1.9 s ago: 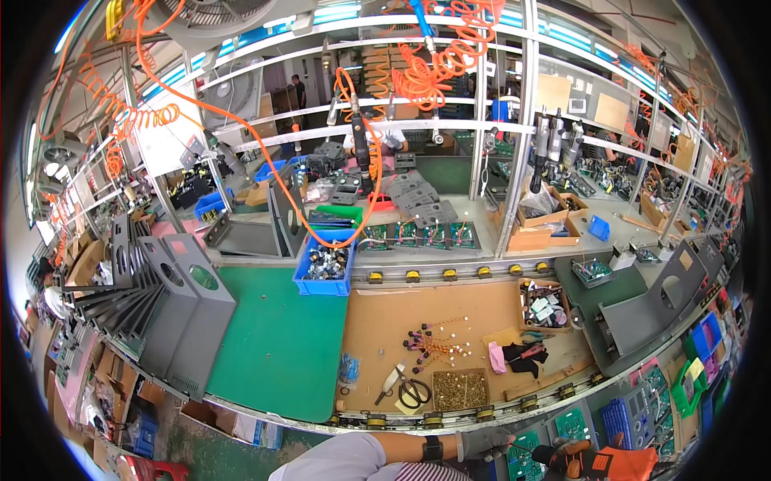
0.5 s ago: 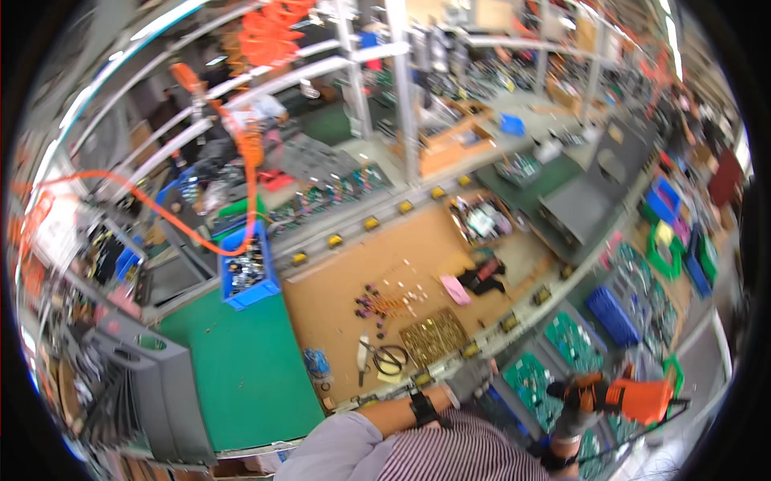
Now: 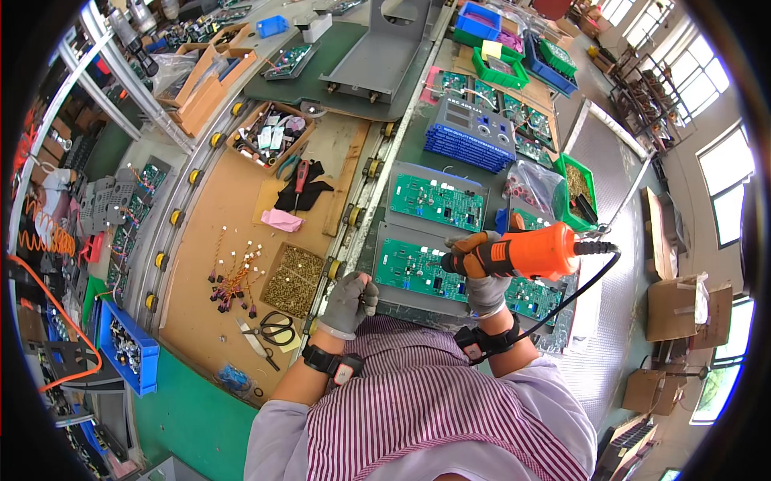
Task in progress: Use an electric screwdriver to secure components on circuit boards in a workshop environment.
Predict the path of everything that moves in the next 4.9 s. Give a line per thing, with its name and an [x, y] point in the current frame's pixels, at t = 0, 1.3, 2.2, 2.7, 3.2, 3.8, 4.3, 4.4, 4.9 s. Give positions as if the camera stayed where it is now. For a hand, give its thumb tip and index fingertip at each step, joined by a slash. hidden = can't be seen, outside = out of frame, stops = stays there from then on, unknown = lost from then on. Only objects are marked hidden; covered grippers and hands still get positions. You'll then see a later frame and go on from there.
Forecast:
orange electric screwdriver: [520, 255] [517, 279] [468, 268] [448, 263] [481, 259] [505, 226] [465, 213] [460, 212] [468, 223]
left hand: [363, 278]/[369, 279] [374, 277]/[381, 284] [343, 276]/[351, 275] [364, 282]/[369, 285] [362, 277]/[367, 284] [375, 260]/[383, 265] [372, 257]/[375, 261] [373, 258]/[376, 265] [378, 257]/[383, 257]
right hand: [466, 257]/[470, 243] [451, 300]/[438, 261] [397, 283]/[402, 254] [384, 280]/[407, 228] [405, 279]/[409, 251] [439, 246]/[431, 229] [403, 228]/[404, 215] [398, 230]/[400, 216] [403, 235]/[403, 220]

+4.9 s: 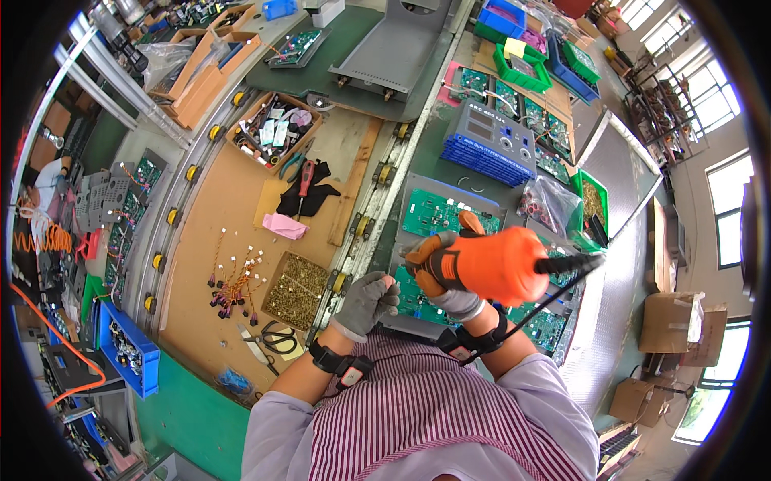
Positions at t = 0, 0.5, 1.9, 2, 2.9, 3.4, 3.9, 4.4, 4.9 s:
orange electric screwdriver: [488, 266] [444, 256] [618, 308] [616, 304] [581, 273] [574, 257] [593, 260] [613, 254] [612, 250]
left hand: [387, 279]/[391, 279] [387, 284]/[393, 284] [477, 261]/[477, 269] [477, 262]/[476, 270] [458, 207]/[464, 212] [468, 211]/[467, 217] [471, 215]/[467, 219] [476, 221]/[473, 231] [476, 216]/[473, 230]
right hand: [417, 272]/[419, 256] [399, 287]/[405, 229] [602, 298]/[582, 274] [600, 298]/[577, 276] [538, 255]/[545, 246] [527, 248]/[537, 236] [533, 244]/[543, 234] [564, 241]/[562, 224] [568, 243]/[563, 222]

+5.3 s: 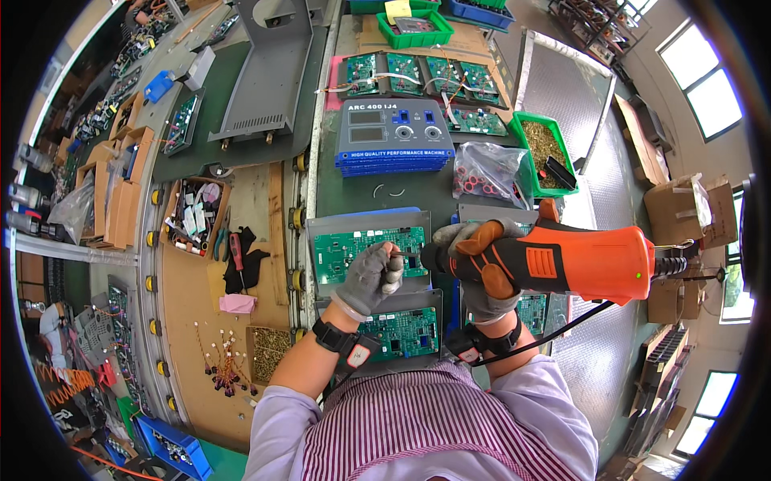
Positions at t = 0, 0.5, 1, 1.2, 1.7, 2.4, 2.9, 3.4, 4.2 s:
orange electric screwdriver: [557, 263] [554, 263] [517, 203] [510, 198] [492, 180] [528, 239] [470, 216] [416, 199] [394, 178]
left hand: [387, 243]/[395, 255] [390, 247]/[398, 261] [389, 244]/[395, 245] [396, 246]/[398, 252] [402, 247]/[403, 249] [366, 259]/[374, 261] [329, 246]/[337, 245] [308, 249]/[317, 253] [319, 251]/[323, 252]
right hand: [484, 278]/[477, 244] [484, 282]/[474, 248] [454, 208]/[464, 190] [448, 207]/[457, 196] [434, 204]/[441, 197] [441, 272]/[434, 244] [388, 240]/[389, 226] [356, 239]/[359, 232] [348, 231]/[354, 212]

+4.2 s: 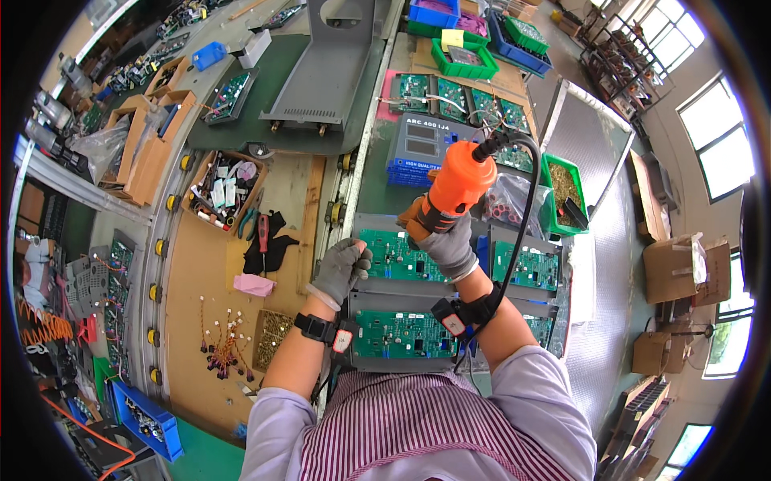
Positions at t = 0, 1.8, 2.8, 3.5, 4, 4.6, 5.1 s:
orange electric screwdriver: [455, 186] [488, 217] [503, 277] [475, 243] [481, 232] [437, 245] [407, 211]
left hand: [359, 244]/[361, 246] [363, 250]/[364, 253] [354, 285]/[362, 291] [356, 269]/[368, 273] [357, 277]/[368, 280] [336, 300]/[344, 299] [353, 286]/[359, 289]
right hand: [405, 226]/[414, 209] [424, 240]/[422, 227] [416, 297]/[409, 272] [397, 257]/[399, 250] [425, 260]/[415, 239] [375, 265]/[375, 252] [362, 247]/[366, 234]

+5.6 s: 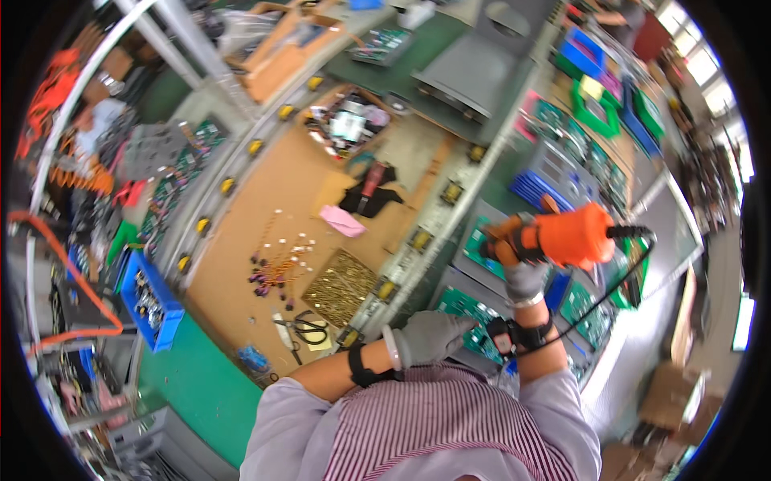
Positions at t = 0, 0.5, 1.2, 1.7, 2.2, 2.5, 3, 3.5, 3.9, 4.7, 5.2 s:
orange electric screwdriver: [560, 238] [613, 300] [614, 330] [608, 326] [594, 276] [585, 213] [554, 201] [568, 214] [645, 332] [648, 385] [651, 401]
green conveyor pallet carrying a gray metal chassis: [428, 63] [428, 63] [428, 63] [428, 63] [428, 63] [428, 63] [428, 63] [428, 63] [428, 63] [454, 40] [479, 31]
left hand: [458, 334]/[474, 317] [462, 336]/[472, 321] [463, 280]/[465, 281] [458, 275]/[463, 287] [455, 257]/[456, 266] [456, 233]/[453, 240] [477, 244]/[462, 245] [480, 241]/[466, 245] [454, 167]/[445, 178] [486, 117]/[480, 122] [490, 181]/[487, 184]
right hand: [494, 246]/[506, 217] [564, 285]/[563, 268] [576, 336]/[572, 289] [563, 328]/[553, 293] [544, 271]/[540, 250] [535, 204]/[546, 192] [507, 199]/[516, 191] [521, 204]/[541, 185] [612, 325]/[620, 286] [622, 363]/[624, 350] [631, 399]/[643, 364]

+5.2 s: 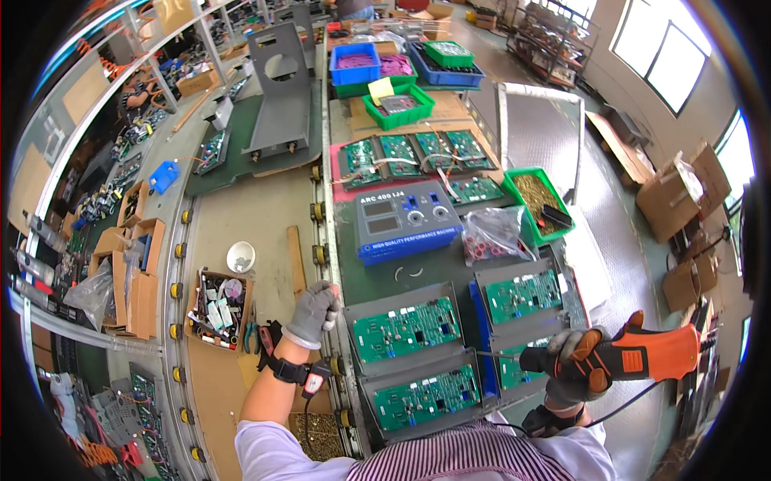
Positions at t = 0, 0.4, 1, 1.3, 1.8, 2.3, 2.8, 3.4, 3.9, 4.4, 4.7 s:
orange electric screwdriver: [632, 357] [650, 409] [675, 332] [674, 323] [669, 295] [640, 284] [617, 277] [653, 264] [657, 266] [622, 245] [611, 234]
left hand: [334, 291]/[334, 293] [482, 387]/[485, 385] [555, 341]/[555, 345] [557, 326]/[557, 331] [549, 313]/[549, 324] [526, 292]/[527, 290] [515, 279]/[516, 281] [528, 286]/[528, 286] [544, 292]/[547, 299] [507, 283]/[506, 280] [498, 282]/[499, 286]
right hand: [604, 376]/[595, 335] [607, 433]/[613, 401] [663, 338]/[643, 334] [662, 326]/[641, 324] [657, 308]/[641, 300] [615, 290]/[611, 283] [588, 292]/[592, 277] [624, 276]/[618, 261] [635, 278]/[624, 267] [592, 252]/[596, 244] [582, 247]/[587, 241]

